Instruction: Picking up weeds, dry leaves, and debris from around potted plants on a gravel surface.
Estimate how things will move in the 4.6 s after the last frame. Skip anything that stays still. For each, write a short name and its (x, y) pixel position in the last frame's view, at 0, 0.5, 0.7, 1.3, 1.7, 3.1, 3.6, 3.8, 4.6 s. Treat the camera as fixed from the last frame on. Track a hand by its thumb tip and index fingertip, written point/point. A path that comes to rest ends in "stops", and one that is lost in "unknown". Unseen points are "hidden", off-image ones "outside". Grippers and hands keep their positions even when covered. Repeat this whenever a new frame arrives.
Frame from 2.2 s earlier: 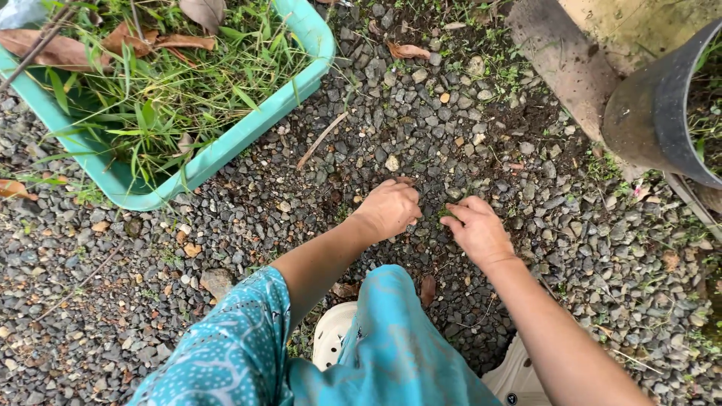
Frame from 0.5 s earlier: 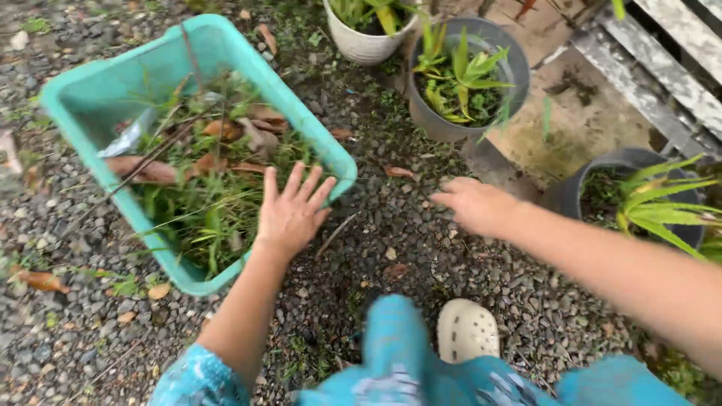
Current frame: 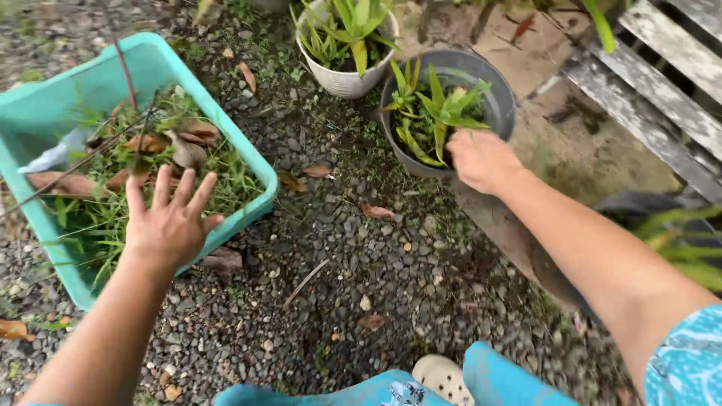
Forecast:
left hand: (228, 214)/(217, 170) (389, 156)/(388, 124) (372, 141)/(374, 114) (352, 128)/(345, 113) (348, 127)/(342, 113) (338, 143)/(331, 127) (336, 119)/(330, 109) (334, 116)/(332, 103) (211, 67)/(215, 62)
right hand: (457, 156)/(455, 159) (472, 148)/(476, 152) (486, 138)/(490, 139) (453, 120)/(465, 127) (470, 96)/(471, 100) (469, 108)/(477, 107) (468, 110)/(468, 111) (470, 111)/(468, 112) (155, 131)/(168, 118)

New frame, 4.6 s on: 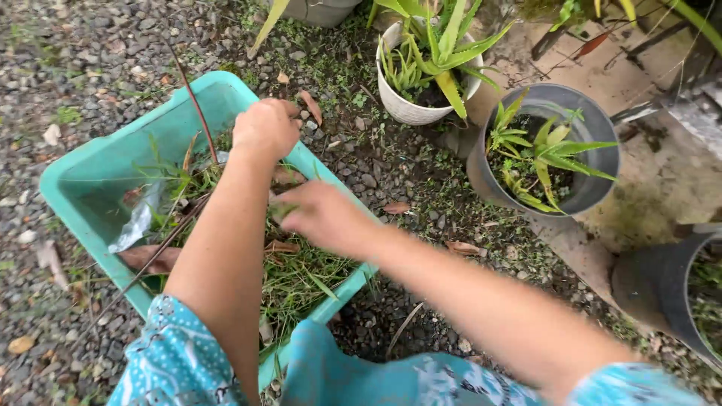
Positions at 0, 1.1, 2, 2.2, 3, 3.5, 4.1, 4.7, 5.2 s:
left hand: (299, 121)/(296, 113) (373, 235)/(381, 206) (381, 216)/(375, 207) stops
right hand: (289, 217)/(291, 196) (511, 222)/(530, 225) (484, 199)/(484, 205) (496, 207)/(490, 210) (484, 193)/(487, 198) (480, 196)/(485, 198) (483, 204)/(489, 204) (504, 228)/(508, 225) (490, 214)/(491, 213)

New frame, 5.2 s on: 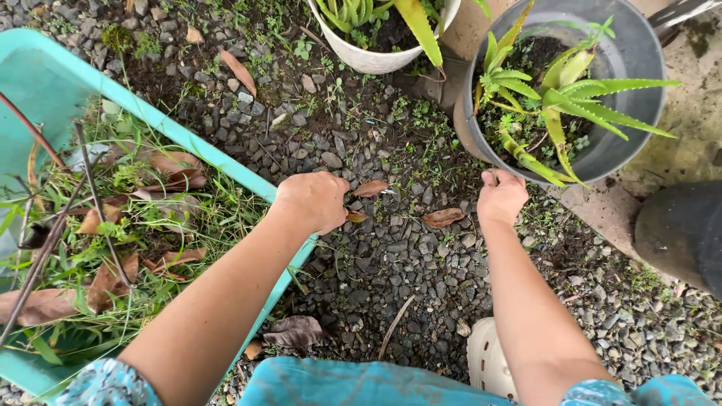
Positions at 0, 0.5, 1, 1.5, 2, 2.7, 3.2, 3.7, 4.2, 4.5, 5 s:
handful of thin green weeds: hidden hidden hidden (487, 209) (522, 207) (570, 204) hidden hidden hidden hidden (553, 212)
left hand: (340, 211)/(338, 191) (340, 212)/(338, 191) (343, 213)/(339, 192) (343, 211)/(341, 189) (343, 209)/(341, 186) (343, 210)/(341, 190) (345, 215)/(335, 197) (419, 229)/(406, 223) (486, 261)/(484, 222) (469, 252)/(484, 213) (464, 261)/(472, 214)
right hand: (486, 176)/(487, 174) (513, 209)/(514, 209) (474, 197)/(480, 193) (497, 219)/(496, 219) (512, 193)/(527, 187) (560, 205)/(563, 206) (551, 208)/(562, 211) (593, 233)/(602, 229) (532, 231)/(535, 204) (542, 226)/(539, 224) (550, 219)/(547, 209)

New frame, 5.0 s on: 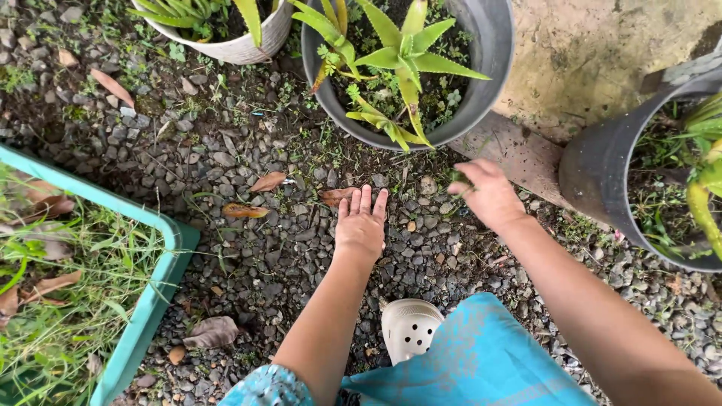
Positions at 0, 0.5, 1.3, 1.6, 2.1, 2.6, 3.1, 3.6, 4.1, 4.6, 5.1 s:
handful of thin green weeds: (459, 177) (486, 174) (473, 201) (480, 184) (479, 207) (458, 209) (401, 204) (421, 193) (414, 204) (415, 206) (422, 202)
right hand: (456, 184)/(454, 174) (478, 170)/(482, 170) (460, 194)/(460, 187) (477, 180)/(474, 176) (476, 198)/(473, 193) (457, 199)/(453, 196) (404, 197)/(392, 196) (429, 188)/(419, 184) (427, 197)/(412, 197) (424, 196)/(411, 198) (431, 193)/(415, 194)

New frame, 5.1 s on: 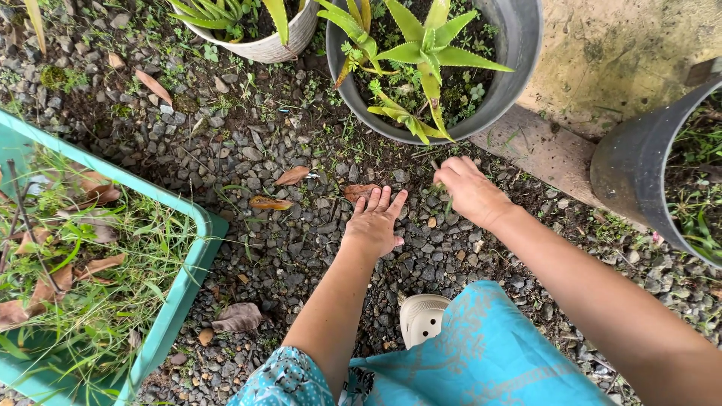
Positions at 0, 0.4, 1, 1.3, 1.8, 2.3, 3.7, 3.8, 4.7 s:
teal plastic bin: (77, 257) (77, 257) (77, 257) (77, 257) (77, 257) (77, 257) outside outside outside
handful of thin green weeds: (443, 196) (441, 220) (475, 175) (457, 162) (469, 179) hidden outside outside hidden
left hand: (402, 239)/(402, 190) (402, 239)/(403, 190) (417, 231)/(414, 218) (419, 227)/(415, 215) (414, 219)/(410, 201) (379, 230)/(373, 207) (119, 292)/(134, 261) (103, 297)/(105, 290) outside
right hand: (453, 187)/(437, 188) (450, 212)/(434, 213) (473, 161)/(473, 157) (457, 160)/(459, 145) (464, 162)/(455, 147) (447, 177)/(440, 165) outside outside outside

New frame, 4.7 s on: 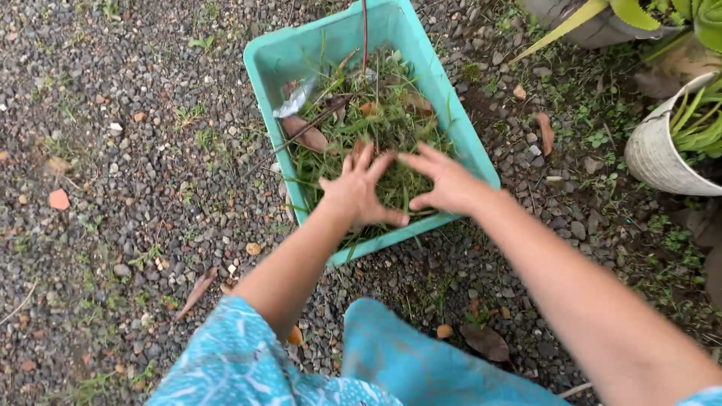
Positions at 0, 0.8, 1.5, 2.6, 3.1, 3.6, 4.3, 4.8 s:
left hand: (409, 218)/(389, 159) (392, 203)/(374, 149) (412, 190)/(400, 161) (410, 142)/(416, 130) (510, 216)/(529, 168) (490, 191)/(505, 148) (523, 143)/(512, 137) (534, 126)/(553, 103)
right hand: (409, 207)/(398, 151) (501, 204)/(507, 179) (502, 324)/(479, 305) (485, 186)/(484, 172) outside (628, 230)/(624, 224) (627, 198)/(630, 192) (682, 222)/(684, 217)

